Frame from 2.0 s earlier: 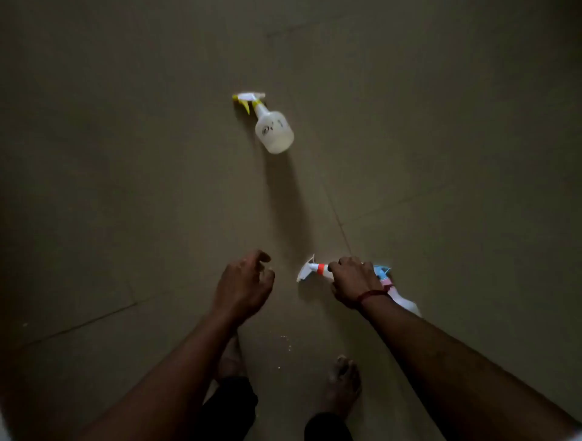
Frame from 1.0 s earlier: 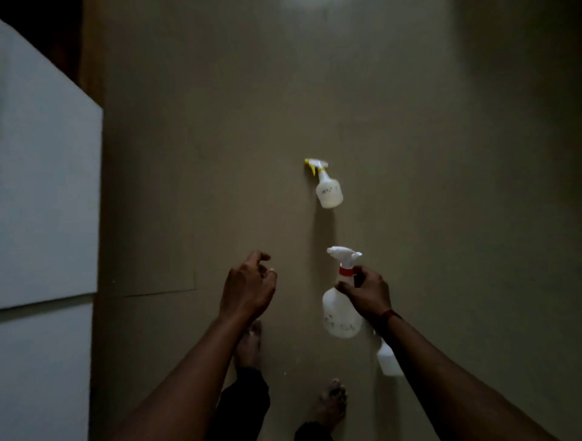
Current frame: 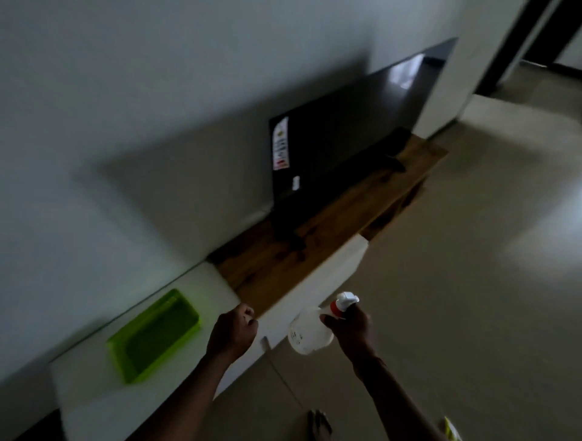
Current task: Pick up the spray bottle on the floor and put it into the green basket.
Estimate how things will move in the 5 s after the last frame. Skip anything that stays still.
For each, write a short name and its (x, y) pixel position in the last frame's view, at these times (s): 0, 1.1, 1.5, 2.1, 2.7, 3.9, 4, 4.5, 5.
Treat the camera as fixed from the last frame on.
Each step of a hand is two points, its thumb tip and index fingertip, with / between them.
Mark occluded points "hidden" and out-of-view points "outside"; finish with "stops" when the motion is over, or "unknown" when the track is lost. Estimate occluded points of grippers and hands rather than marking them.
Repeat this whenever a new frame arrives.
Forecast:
white spray bottle with red collar: (318, 325) (129, 337) (130, 344) stops
left hand: (253, 321)/(251, 316) (84, 382)/(84, 380) (89, 373)/(87, 372) (94, 374)/(92, 372) (146, 374)/(150, 368) outside outside outside outside
right hand: (324, 317)/(339, 300) (109, 340)/(119, 331) (116, 344)/(118, 339) (119, 352)/(121, 332) (181, 345)/(190, 324) outside outside outside outside

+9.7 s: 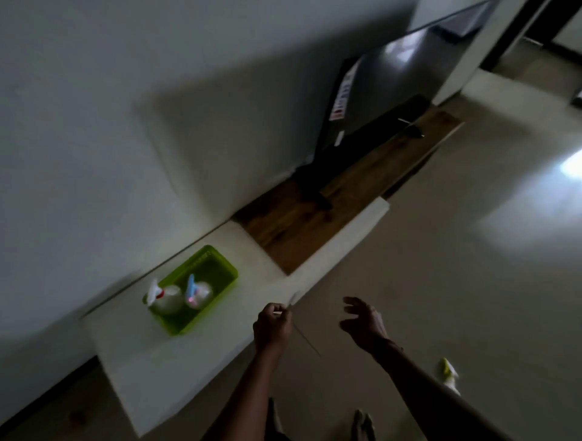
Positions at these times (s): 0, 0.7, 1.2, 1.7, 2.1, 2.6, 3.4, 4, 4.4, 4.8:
spray bottle with yellow trigger: (451, 379) (451, 379) (451, 379) (453, 386) (451, 389) (488, 376) (440, 391) (274, 366) (226, 291) (211, 256)
left hand: (287, 309)/(288, 313) (461, 387)/(460, 390) (468, 365)/(471, 365) (431, 345)/(430, 345) (423, 347)/(423, 347) (457, 344)/(459, 344) (390, 375)/(390, 372) (153, 426)/(153, 418) (140, 343)/(142, 338) (153, 320)/(153, 316)
right hand: (343, 328)/(344, 300) (522, 428)/(522, 415) (506, 397)/(504, 392) (456, 376)/(460, 380) (449, 378)/(454, 379) (492, 364)/(498, 362) (458, 376)/(457, 362) (272, 365)/(276, 352) (218, 288)/(225, 272) (209, 257)/(211, 242)

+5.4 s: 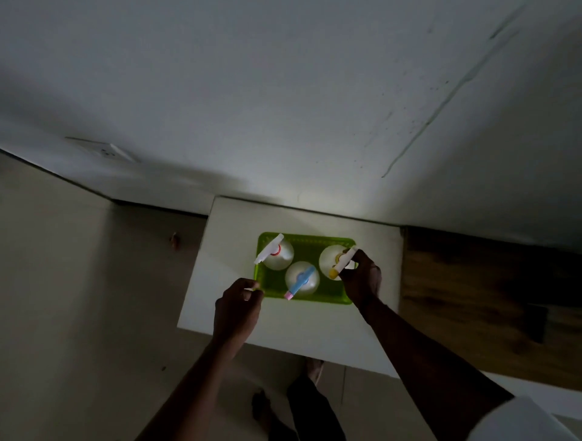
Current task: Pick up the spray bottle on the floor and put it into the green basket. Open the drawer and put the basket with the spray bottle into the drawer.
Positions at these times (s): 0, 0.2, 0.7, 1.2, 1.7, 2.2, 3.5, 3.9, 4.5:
white drawer: (490, 393) (490, 393) (490, 393) (490, 393) (490, 393) (490, 393) (513, 406) (515, 411) (511, 422)
left hand: (260, 292)/(261, 289) (263, 290)/(264, 289) (263, 293)/(265, 292) (278, 308)/(278, 304) (342, 355)/(344, 350) outside outside/(407, 400) outside/(401, 410) outside/(417, 410)
right hand: (337, 271)/(344, 256) (336, 275)/(342, 261) (334, 268)/(344, 255) (361, 318)/(372, 295) (410, 396)/(425, 364) outside (452, 424)/(461, 393) (453, 432)/(460, 394) outside/(455, 403)

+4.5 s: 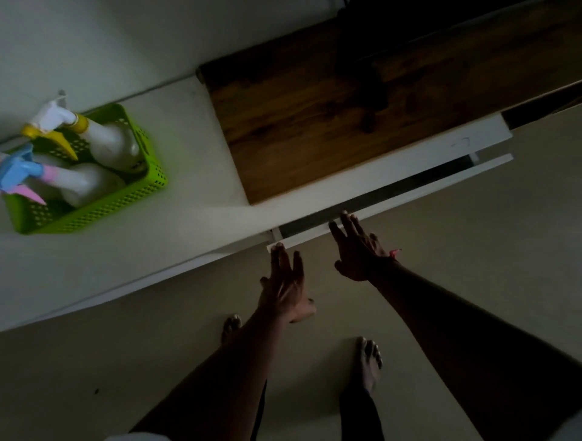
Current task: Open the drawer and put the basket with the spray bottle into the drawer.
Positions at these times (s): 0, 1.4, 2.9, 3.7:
white spray bottle with red collar: (44, 171) (44, 171) (32, 176) (220, 283)
spray bottle with blue and pink trigger: (76, 182) (76, 182) (73, 190) (270, 298)
spray bottle with yellow trigger: (100, 139) (100, 139) (98, 149) (299, 251)
green plastic basket: (84, 175) (84, 175) (77, 177) (264, 282)
white drawer: (387, 200) (395, 247) (408, 241) (408, 241)
left hand: (315, 304)/(298, 249) (345, 384)/(323, 329) (22, 215)/(20, 209) (205, 307)/(206, 304)
right hand: (337, 262)/(332, 218) (369, 349)/(365, 302) (159, 179)/(159, 179) (354, 277)/(348, 286)

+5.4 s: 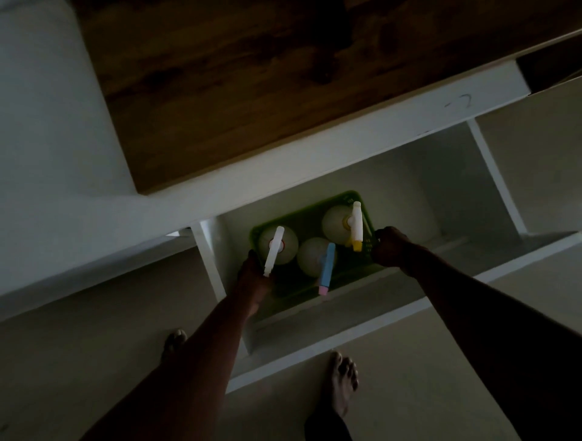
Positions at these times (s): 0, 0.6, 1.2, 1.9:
spray bottle with blue and pink trigger: (319, 259) (325, 276) (325, 276) hidden
spray bottle with yellow trigger: (344, 225) (360, 235) (360, 235) hidden
green plastic basket: (315, 247) (321, 261) (321, 261) hidden
white drawer: (373, 246) (373, 246) (365, 239) (345, 191)
left hand: (276, 275)/(259, 253) (312, 422)/(298, 369) (334, 411)/(277, 349) (279, 297)/(241, 239)
right hand: (371, 250)/(374, 242) (388, 350)/(387, 324) (380, 352)/(369, 295) (315, 255)/(322, 202)

